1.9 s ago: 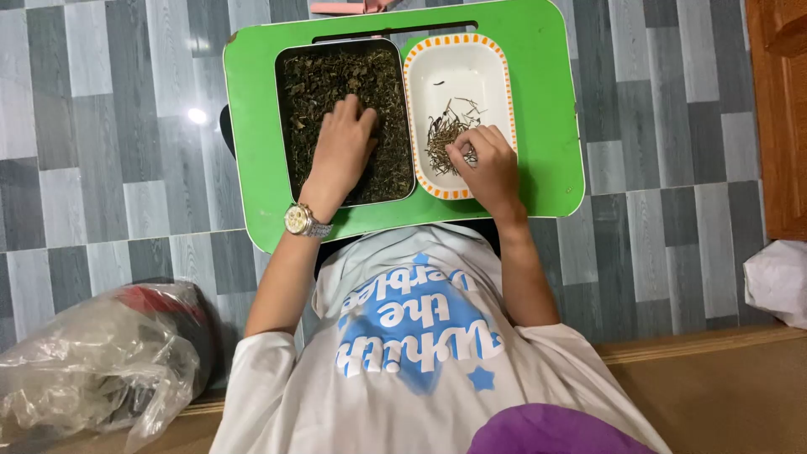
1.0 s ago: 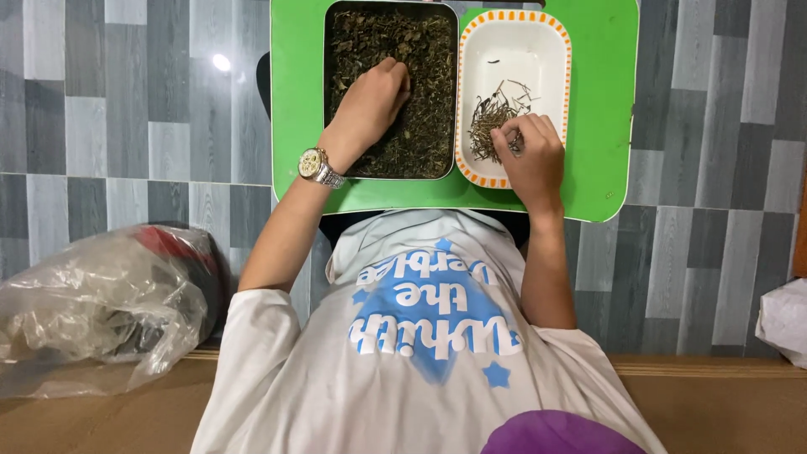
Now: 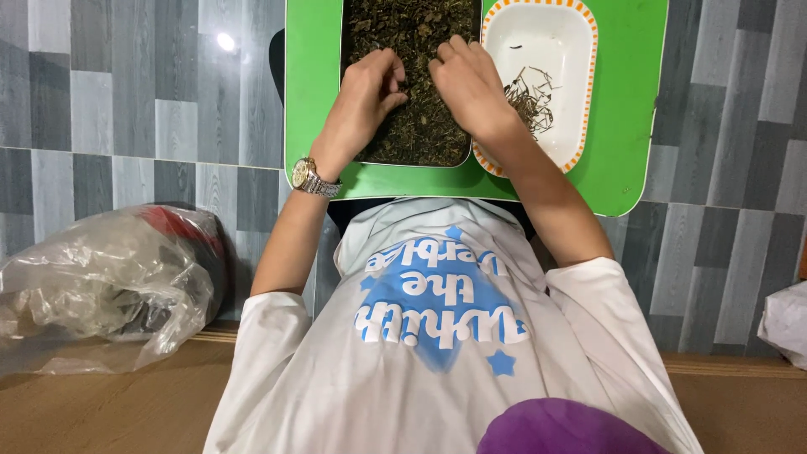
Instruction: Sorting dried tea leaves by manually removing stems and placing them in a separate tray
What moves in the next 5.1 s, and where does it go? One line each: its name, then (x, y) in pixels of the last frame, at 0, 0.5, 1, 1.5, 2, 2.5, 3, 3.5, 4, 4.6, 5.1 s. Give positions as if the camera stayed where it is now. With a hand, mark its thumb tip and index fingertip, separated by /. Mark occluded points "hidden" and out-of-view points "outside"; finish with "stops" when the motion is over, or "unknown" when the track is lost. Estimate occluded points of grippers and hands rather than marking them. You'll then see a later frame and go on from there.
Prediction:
thin dried tea stem: hidden hidden hidden hidden hidden hidden (517, 130) (541, 136) hidden hidden hidden
left hand: (403, 100)/(400, 85) (401, 106)/(396, 106) (402, 132)/(392, 130) (402, 104)/(393, 107) (402, 101)/(388, 109) (409, 104)/(403, 111) (524, 141)/(512, 155) (549, 148)/(531, 162) (393, 71)/(394, 69) (371, 83)/(389, 77) (397, 108)/(396, 105)
right hand: (451, 81)/(443, 75) (445, 81)/(435, 76) (434, 85)/(438, 82) (438, 74)/(440, 72) (442, 85)/(435, 72) (437, 100)/(434, 91) (519, 138)/(517, 127) (545, 136)/(548, 138) (533, 112)/(530, 118) (528, 118)/(529, 123) (465, 102)/(470, 100)

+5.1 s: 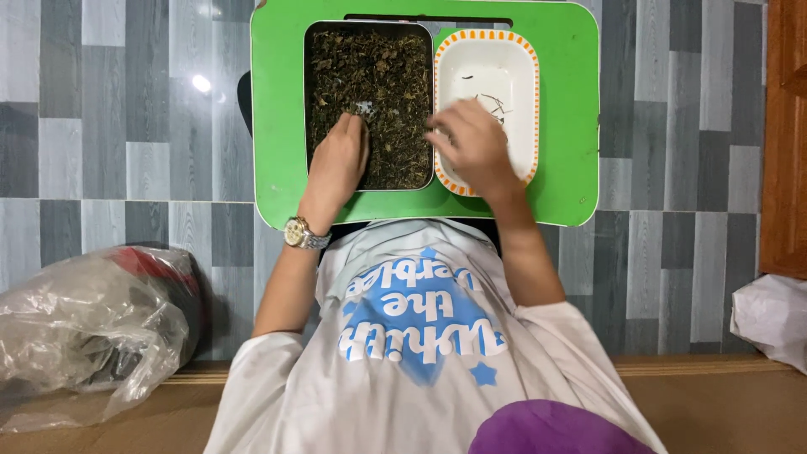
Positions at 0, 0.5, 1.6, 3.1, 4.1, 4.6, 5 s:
left hand: (363, 137)/(362, 134) (365, 132)/(361, 135) (364, 132)/(362, 135) (485, 149)/(484, 149) (325, 132)/(327, 119) (355, 107)/(368, 80) (342, 110)/(323, 117)
right hand: (424, 127)/(430, 125) (399, 128)/(399, 117) (412, 126)/(398, 117) (489, 150)/(491, 145) (478, 138)/(488, 150) stops

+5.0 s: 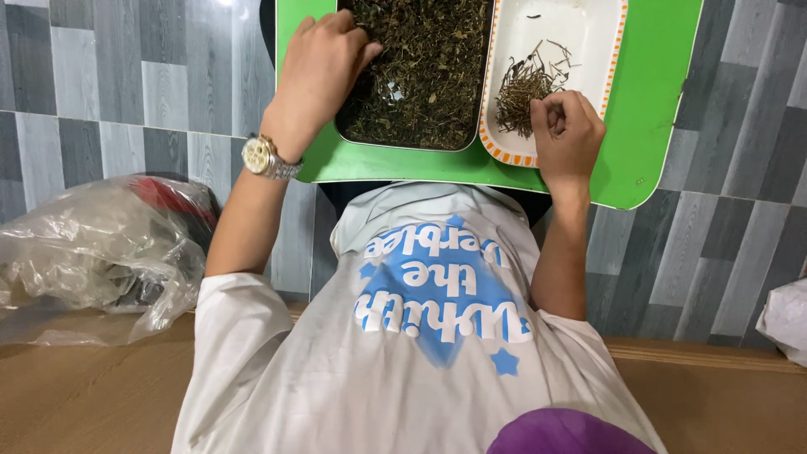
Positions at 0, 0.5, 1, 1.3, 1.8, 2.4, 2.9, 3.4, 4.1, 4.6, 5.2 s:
thin dried tea stem: hidden hidden hidden hidden hidden hidden (497, 98) (546, 100) (556, 103) (556, 105) hidden
left hand: (378, 48)/(355, 56) (373, 51)/(378, 50) (365, 55)/(377, 34) (364, 45)/(371, 42) (370, 42)/(386, 35) (371, 70)/(380, 62) (466, 103)/(483, 95) (540, 113)/(536, 110) (548, 103)/(547, 105) (549, 100)/(547, 105) (538, 108)/(552, 83)
right hand: (537, 97)/(543, 117) (535, 98)/(542, 118) (535, 99)/(542, 120) (535, 98)/(542, 119) (535, 101)/(542, 118) (537, 102)/(545, 119) (522, 111)/(535, 121) (548, 100)/(549, 115) (565, 100)/(554, 115) (567, 100)/(558, 109) (572, 96)/(574, 106)

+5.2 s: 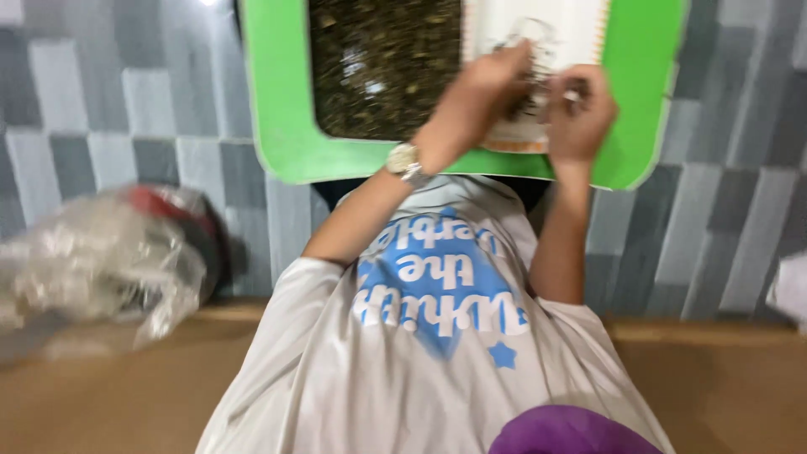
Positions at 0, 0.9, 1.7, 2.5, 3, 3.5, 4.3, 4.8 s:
left hand: (522, 89)/(534, 61) (328, 79)/(328, 83) (338, 81)/(344, 78) (339, 76)/(348, 64) (360, 76)/(359, 72) (494, 101)/(487, 88) (472, 63)/(465, 62) (343, 23)/(348, 20)
right hand: (556, 74)/(559, 83) (550, 70)/(548, 95) (543, 70)/(541, 91) (539, 71)/(537, 92) (538, 74)/(536, 93) (530, 81)/(514, 99) (518, 85)/(516, 91) (520, 83)/(525, 84)

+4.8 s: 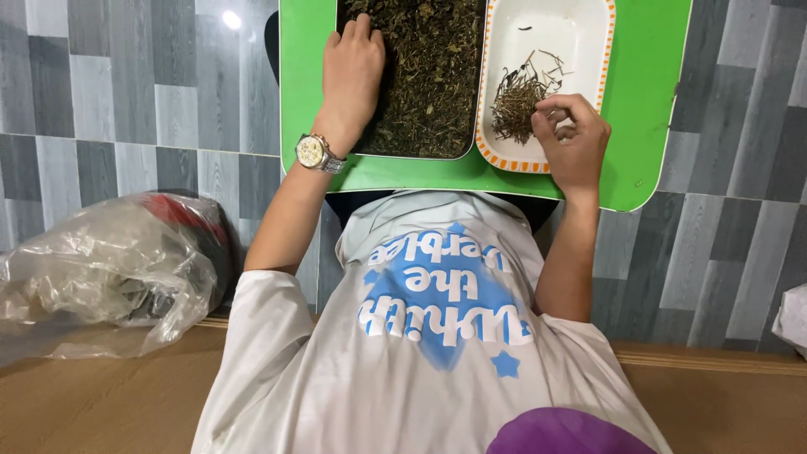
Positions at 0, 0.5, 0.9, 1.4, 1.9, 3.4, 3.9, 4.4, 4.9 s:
left hand: (370, 51)/(374, 48) (364, 61)/(375, 52) (379, 76)/(376, 63) (452, 101)/(453, 97) (493, 112)/(510, 101) (396, 27)/(399, 15) (407, 47)/(403, 26) (400, 21)/(398, 21) (391, 23)/(391, 22)
right hand: (534, 109)/(539, 110) (535, 113)/(537, 109) (530, 115)/(535, 108) (522, 121)/(528, 119) (536, 112)/(537, 117) stops

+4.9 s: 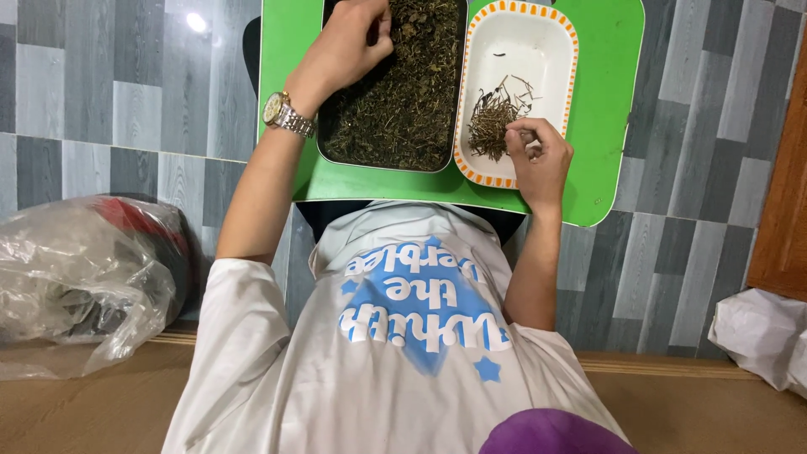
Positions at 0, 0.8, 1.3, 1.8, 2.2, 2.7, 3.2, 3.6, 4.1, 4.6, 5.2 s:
left hand: (379, 39)/(379, 37) (412, 137)/(413, 133) (414, 138)/(414, 133) (391, 98)/(382, 103) (365, 53)/(357, 46) (379, 79)/(388, 76) (384, 97)/(377, 107) (411, 128)/(406, 120) (376, 88)/(385, 83) (380, 113)/(377, 106) (393, 139)/(386, 134)
right hand: (510, 129)/(508, 131) (416, 128)/(411, 128) (422, 129)/(415, 137) (485, 124)/(486, 128) (514, 122)/(516, 141) (511, 123)/(512, 137) (432, 122)/(440, 129) (430, 121)/(434, 127) (506, 119)/(511, 120) (473, 114)/(476, 113) (390, 129)/(396, 134)

